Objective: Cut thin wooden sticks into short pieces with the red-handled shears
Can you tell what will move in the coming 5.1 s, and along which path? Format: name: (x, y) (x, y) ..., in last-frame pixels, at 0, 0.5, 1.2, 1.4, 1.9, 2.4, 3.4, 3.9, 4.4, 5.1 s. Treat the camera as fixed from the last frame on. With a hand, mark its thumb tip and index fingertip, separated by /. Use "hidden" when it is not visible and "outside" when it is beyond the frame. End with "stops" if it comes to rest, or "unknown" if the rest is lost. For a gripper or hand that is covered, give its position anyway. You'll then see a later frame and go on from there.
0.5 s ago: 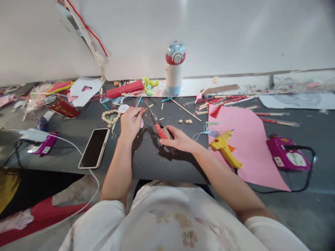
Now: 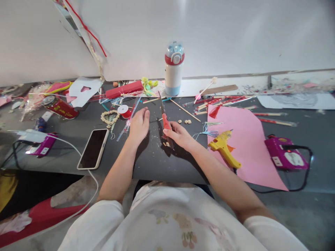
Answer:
red-handled shears: (164, 119) (162, 118) (162, 118) (163, 118) (157, 126) (156, 127) (164, 119) (164, 117) (163, 118) (157, 126)
thin wooden stick: (151, 100) (149, 100) (149, 100) (150, 100) (147, 108) (147, 109) (151, 102) (152, 101) (152, 103) (146, 108)
left hand: (150, 110)/(150, 110) (168, 125)/(171, 120) (169, 126)/(169, 123) (168, 124)/(169, 121) (146, 111)/(146, 109) (144, 111)/(146, 116) (143, 108)/(139, 103) (169, 124)/(171, 123) (170, 123)/(170, 125) (143, 110)/(144, 110)
right hand: (161, 129)/(165, 129) (161, 132)/(160, 128) (160, 133)/(159, 126) (161, 132)/(162, 129) (159, 140)/(162, 133) (158, 144)/(163, 135) (161, 131)/(165, 129) (162, 131)/(162, 130) (161, 131)/(165, 133) (159, 142)/(163, 133)

